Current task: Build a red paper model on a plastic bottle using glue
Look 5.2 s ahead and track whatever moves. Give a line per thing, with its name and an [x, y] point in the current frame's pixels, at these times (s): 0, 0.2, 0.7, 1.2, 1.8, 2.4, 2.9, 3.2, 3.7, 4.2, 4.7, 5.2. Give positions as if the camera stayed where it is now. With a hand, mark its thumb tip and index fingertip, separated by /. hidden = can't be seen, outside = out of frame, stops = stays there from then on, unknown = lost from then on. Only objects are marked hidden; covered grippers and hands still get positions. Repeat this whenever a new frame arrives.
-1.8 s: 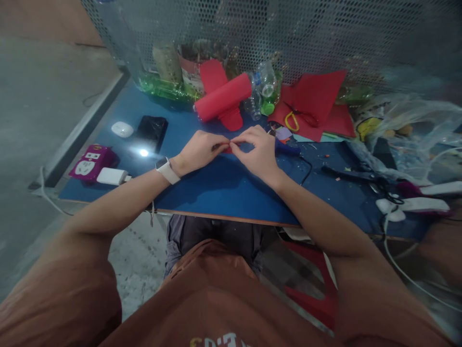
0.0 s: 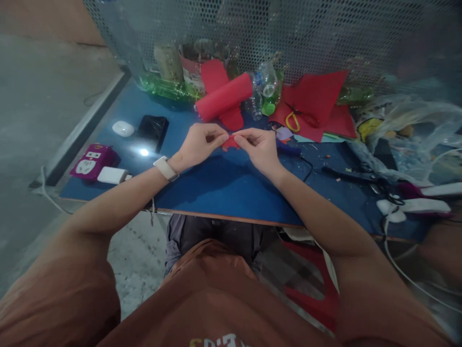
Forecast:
small rolled red paper strip: [231, 142] [231, 142] [232, 142] [231, 141] [229, 145] [226, 156] [230, 150] [229, 147] [228, 145] [225, 139] stops
blue and lilac hot glue gun: [287, 148] [287, 148] [287, 148] [287, 148] [287, 148] [287, 148] [279, 144] [277, 143] [289, 121] [272, 137] [261, 145] [259, 147]
left hand: [233, 135]/[228, 144] [233, 137]/[228, 147] [234, 139]/[230, 145] [232, 140]/[229, 145] [229, 147]/[229, 143] [229, 159]/[231, 148] [231, 153]/[231, 141] [230, 150]/[228, 139] [229, 148]/[227, 137] [227, 141]/[223, 132] stops
right hand: [232, 136]/[232, 138] [230, 138]/[231, 138] [231, 138]/[231, 138] [229, 140]/[230, 139] [227, 144]/[228, 145] [228, 152]/[227, 151] [284, 151]/[282, 141] [277, 151]/[274, 140] [287, 131]/[282, 132] [310, 119]/[264, 146] [288, 123]/[247, 153] [281, 127]/[247, 157]

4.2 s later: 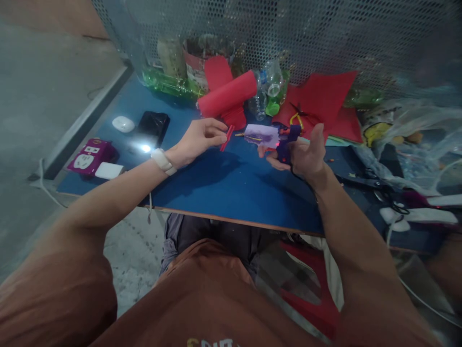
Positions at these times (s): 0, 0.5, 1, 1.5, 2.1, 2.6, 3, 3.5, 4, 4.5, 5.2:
small rolled red paper strip: [227, 139] [227, 136] [227, 137] [227, 137] [228, 140] [228, 140] [228, 142] [228, 142] [230, 144] [229, 141] [236, 139]
blue and lilac hot glue gun: [274, 139] [263, 147] [261, 149] [260, 148] [264, 146] [266, 143] [268, 141] [270, 138] [274, 132] [287, 138] [303, 155]
left hand: [229, 141]/[225, 131] [229, 137]/[224, 130] [229, 138]/[224, 132] [229, 139]/[224, 133] [229, 141]/[225, 134] [229, 142]/[226, 134] [229, 143]/[226, 135] [230, 144]/[226, 135] [234, 146]/[229, 138] [234, 144]/[231, 137] [243, 140]/[232, 139]
right hand: [315, 122]/[266, 148] [292, 124]/[248, 154] [285, 129]/[248, 158] [282, 126]/[249, 159] [288, 124]/[253, 155] [290, 120]/[258, 154] [305, 121]/[262, 154] [305, 120]/[263, 152] [308, 115]/[263, 144] [284, 151]/[285, 140] [225, 155]/[236, 147]

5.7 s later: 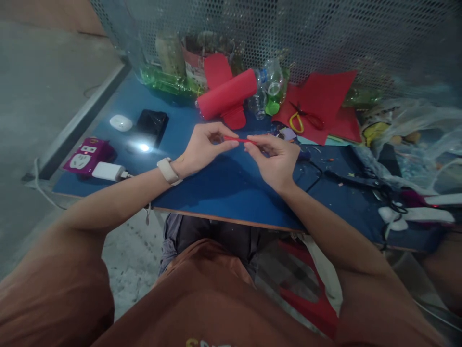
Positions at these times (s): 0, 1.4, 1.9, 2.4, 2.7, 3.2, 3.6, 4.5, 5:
small rolled red paper strip: [239, 140] [245, 143] [245, 144] [243, 146] [244, 147] [247, 146] [244, 148] [244, 146] [228, 167]
left hand: [247, 144]/[234, 140] [244, 150]/[250, 141] [244, 148]/[243, 142] [246, 153]/[242, 147] [245, 151]/[244, 149] [245, 151]/[248, 149] [244, 152]/[242, 149] [241, 147]/[236, 145] [241, 140]/[233, 146]
right hand: [244, 140]/[246, 139] [248, 145]/[249, 142] [247, 145]/[251, 142] [244, 151]/[245, 146] [240, 151]/[245, 147] [242, 147]/[251, 148] [239, 151]/[248, 149] [241, 150]/[246, 146] [234, 165]/[232, 166]

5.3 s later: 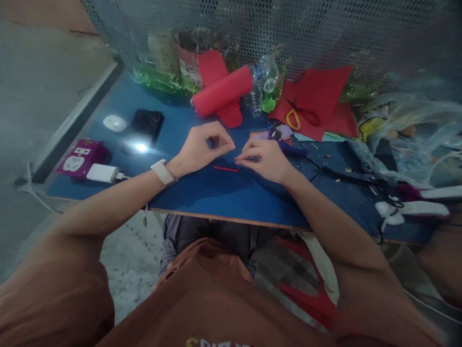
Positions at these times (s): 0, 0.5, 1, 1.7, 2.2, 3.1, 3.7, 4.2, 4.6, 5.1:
blue and lilac hot glue gun: [292, 149] [292, 149] [280, 142] [279, 119] [277, 122] [267, 131] [265, 127] stops
plastic bottle wrapped in red paper with wings: [223, 92] [223, 92] [225, 88] [228, 83] [230, 92] [227, 86] stops
left hand: [238, 146]/[229, 147] [243, 179]/[227, 181] [203, 119]/[199, 88] [211, 120]/[203, 93] [216, 129]/[206, 104] stops
right hand: [234, 161]/[234, 163] [248, 146]/[240, 144] [278, 156]/[278, 140] [273, 144]/[269, 124] [261, 150]/[255, 138] [308, 126]/[257, 148] [300, 124]/[250, 148] [298, 123]/[254, 152] [300, 122]/[258, 151] [300, 122]/[258, 152]

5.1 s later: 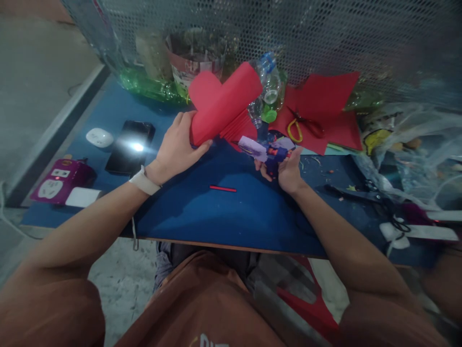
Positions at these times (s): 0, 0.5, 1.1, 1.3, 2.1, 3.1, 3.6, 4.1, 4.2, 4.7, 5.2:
blue and lilac hot glue gun: [269, 152] [269, 152] [270, 150] [269, 151] [271, 150] [276, 146] [279, 143] [280, 142] [282, 141] [286, 140] [289, 143]
right hand: [305, 146]/[257, 169] [304, 144]/[255, 167] [306, 143]/[255, 163] [304, 145]/[251, 162] [305, 141]/[251, 156] [309, 139]/[255, 155] [310, 140]/[253, 152] [312, 139]/[251, 151] [315, 137]/[253, 149] [326, 129]/[262, 150] [287, 153]/[273, 150]

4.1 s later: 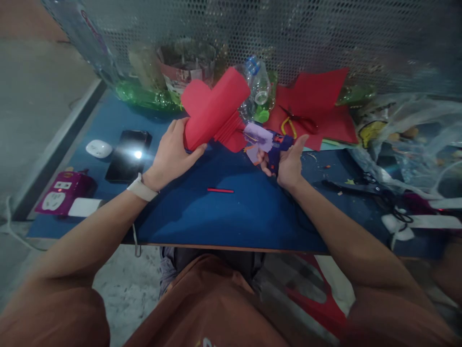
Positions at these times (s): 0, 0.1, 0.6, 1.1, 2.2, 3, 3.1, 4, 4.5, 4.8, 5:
small rolled red paper strip: [220, 190] [220, 190] [220, 190] [220, 190] [242, 160] [255, 155] stops
blue and lilac hot glue gun: [272, 142] [274, 141] [277, 139] [280, 142] [284, 146] hidden hidden hidden hidden hidden hidden
plastic bottle wrapped in red paper with wings: [217, 107] [217, 108] [217, 109] [214, 104] [215, 112] [232, 125] [233, 125] [235, 125] [236, 126] [236, 131] [237, 132]
left hand: [205, 146]/[194, 120] [205, 146]/[194, 120] [204, 146]/[195, 120] [205, 143]/[193, 117] [203, 146]/[193, 121] [214, 159]/[208, 132] [215, 159]/[209, 132] [217, 160]/[210, 134] [218, 161]/[211, 136] [219, 163]/[213, 138] [219, 165]/[214, 139]
right hand: [302, 136]/[247, 152] [305, 135]/[248, 150] [315, 127]/[256, 150] [280, 152]/[268, 149] [249, 156]/[245, 158] [253, 155]/[259, 151] [253, 153]/[258, 149] [251, 149]/[249, 150] [251, 149]/[249, 152] [248, 151]/[247, 155] [249, 152]/[249, 157]

